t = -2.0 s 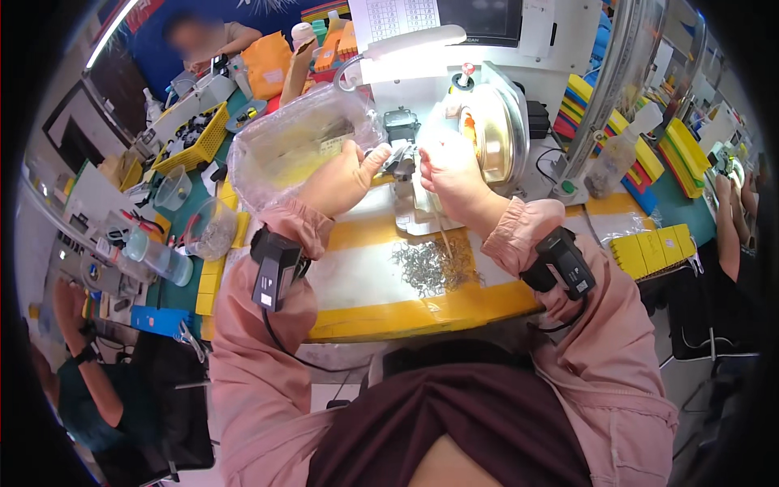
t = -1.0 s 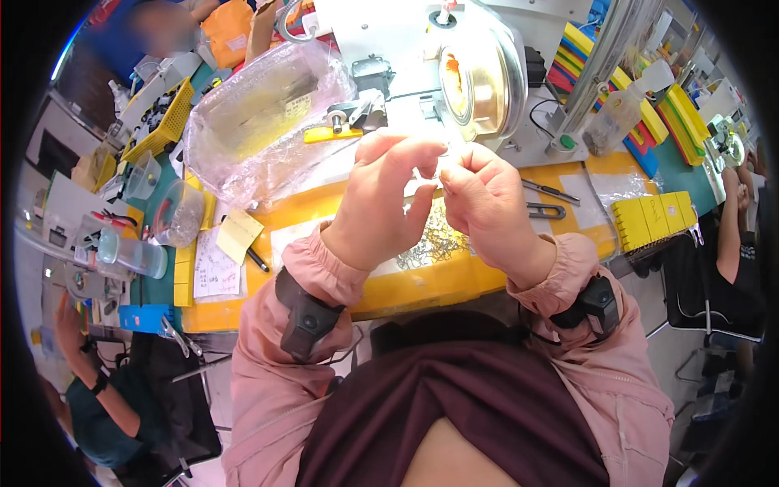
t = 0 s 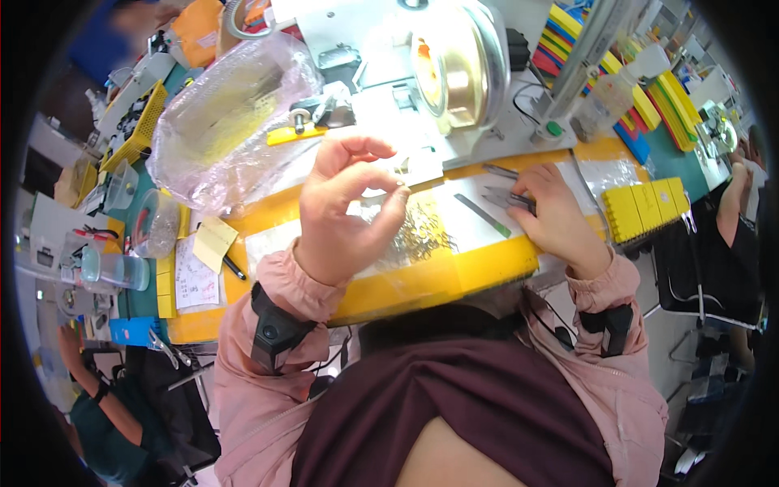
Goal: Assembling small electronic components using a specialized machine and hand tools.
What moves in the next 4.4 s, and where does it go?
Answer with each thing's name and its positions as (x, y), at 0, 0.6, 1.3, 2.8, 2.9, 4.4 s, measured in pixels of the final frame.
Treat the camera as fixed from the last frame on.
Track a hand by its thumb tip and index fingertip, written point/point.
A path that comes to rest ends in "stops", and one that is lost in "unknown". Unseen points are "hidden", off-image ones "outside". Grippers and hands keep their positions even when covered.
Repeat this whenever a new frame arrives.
black thread snips: (511, 200) (449, 206) (521, 202) stops
white glue bottle: (650, 62) (650, 62) (650, 62) (445, 44) (447, 42) (646, 58)
left hand: (399, 191)/(399, 185) (406, 196)/(398, 192) (380, 192)/(379, 189) (399, 183)/(393, 181) (401, 184)/(394, 182) (384, 171)/(381, 167)
right hand: (521, 202)/(523, 193) (441, 211)/(449, 197) (591, 154)/(590, 145) (403, 76)/(386, 49) (403, 75)/(382, 43) (626, 91)/(634, 90)

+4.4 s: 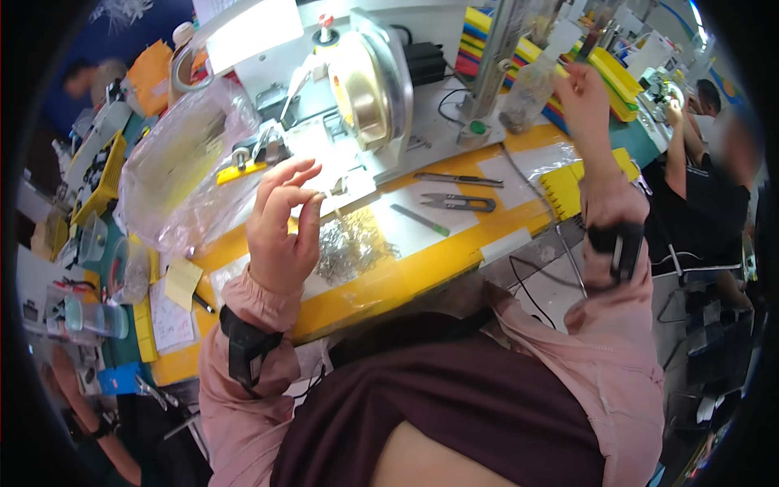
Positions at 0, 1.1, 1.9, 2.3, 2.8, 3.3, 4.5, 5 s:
flat metal blade with green end: (420, 219) (396, 203) (376, 201) (355, 198) (441, 215) stops
left hand: (314, 196)/(309, 192) (336, 211)/(332, 206) (328, 206)/(322, 206) (324, 207)/(318, 207) (326, 204)/(318, 204) (310, 178)/(304, 162) (443, 225)/(464, 207) (290, 228)/(288, 230)
right hand: (542, 76)/(552, 73) (411, 249)/(407, 207) (389, 240)/(380, 199) (362, 229)/(350, 199) (453, 230)/(457, 218) (431, 97)/(413, 84) (500, 251)/(495, 250) (537, 63)/(525, 44)

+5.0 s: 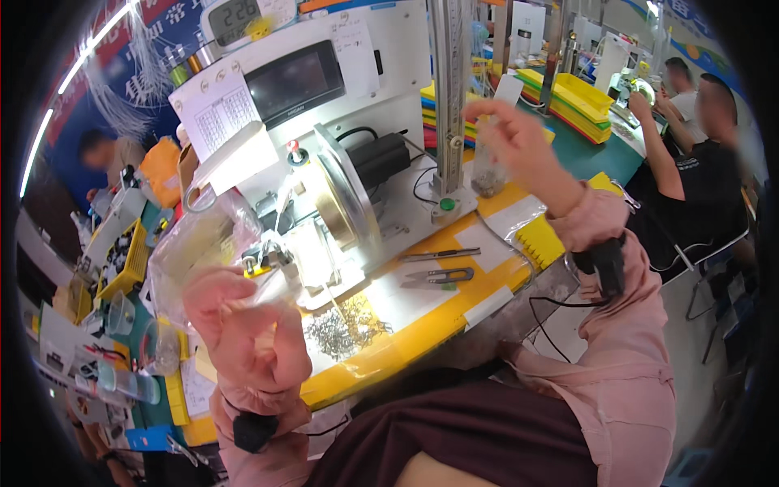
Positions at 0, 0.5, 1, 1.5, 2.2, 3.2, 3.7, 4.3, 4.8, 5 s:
left hand: (283, 318)/(280, 320) (234, 295)/(223, 294) (291, 265)/(280, 264) (334, 255)/(324, 229) (351, 300)/(357, 300) (379, 300)/(401, 288) (346, 314)/(352, 329) (241, 368)/(245, 371) (306, 346)/(313, 318) (310, 342)/(313, 316)
right hand: (482, 129)/(469, 114) (470, 150)/(468, 152) (560, 171)/(562, 159) (358, 247)/(359, 243) unknown

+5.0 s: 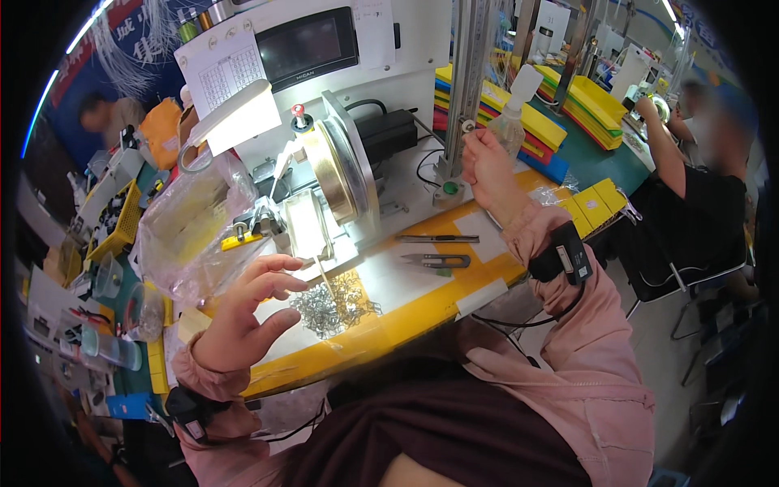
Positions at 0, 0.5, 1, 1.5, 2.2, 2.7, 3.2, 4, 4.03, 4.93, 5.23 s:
left hand: (298, 319)/(304, 291) (294, 313)/(297, 286) (321, 285)/(308, 224) (335, 170)/(342, 153) (178, 300)/(179, 288) (195, 303)/(191, 296) (324, 309)/(312, 299) (282, 252)/(279, 246) (281, 244)/(284, 243) (154, 206)/(162, 199) (244, 264)/(218, 224)
right hand: (468, 133)/(471, 138) (469, 134)/(471, 139) (434, 143)/(430, 147) (345, 143)/(335, 145) (385, 295)/(382, 285) (397, 281)/(390, 273) (327, 296)/(323, 291) (348, 264)/(351, 270) (347, 259)/(351, 266) (288, 189)/(282, 194) (279, 190)/(282, 192)

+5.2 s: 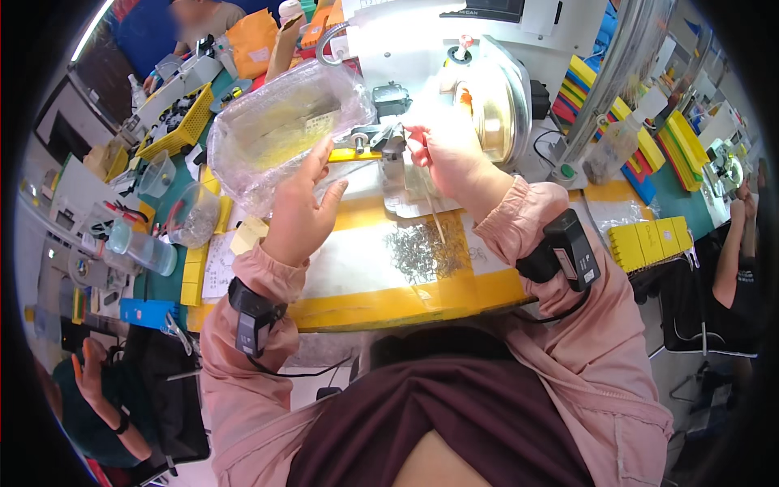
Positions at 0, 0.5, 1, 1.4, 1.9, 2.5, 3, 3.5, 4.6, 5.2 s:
yellow-handled clamp lever: (351, 155) (378, 168) (370, 170) (377, 171) stops
left hand: (341, 185)/(323, 135) (379, 191)/(336, 128) (367, 192)/(333, 130) (358, 200)/(329, 147) (396, 207)/(389, 168) (346, 124)/(337, 137) (344, 153)/(347, 162) (362, 91)/(380, 89) (386, 111)/(392, 105) (382, 110)/(374, 107)
right hand: (405, 117)/(408, 120) (412, 125)/(408, 127) (398, 115)/(401, 122) (402, 184)/(379, 182) (438, 332)/(410, 259) (452, 339)/(432, 312) (462, 300)/(446, 278) (411, 167)/(402, 149) (414, 145)/(411, 144) (412, 121)/(407, 124)

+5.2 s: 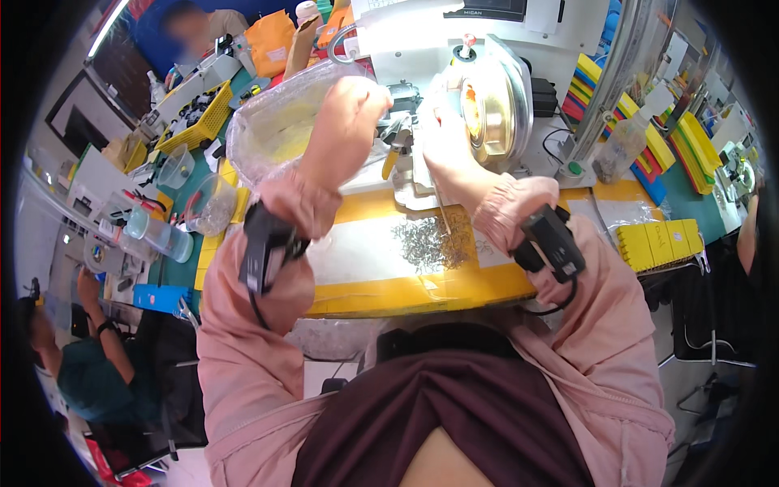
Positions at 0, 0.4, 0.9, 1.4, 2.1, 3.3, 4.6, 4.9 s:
thin wooden stick: (443, 215) (443, 215) (446, 196) (487, 156) (458, 201) (449, 202) stops
left hand: (401, 105)/(394, 102) (412, 101)/(417, 100) (435, 161)/(431, 159) (418, 163)/(419, 161) (418, 159)/(414, 158) (377, 147)/(382, 156) (388, 149)/(390, 149) (382, 149)/(384, 148)
right hand: (431, 118)/(426, 121) (427, 118)/(426, 114) (454, 225)/(440, 204) (536, 192)/(524, 173) (479, 236)/(473, 217) (471, 241)/(468, 219) (542, 201)/(543, 204) (552, 203)/(551, 204)

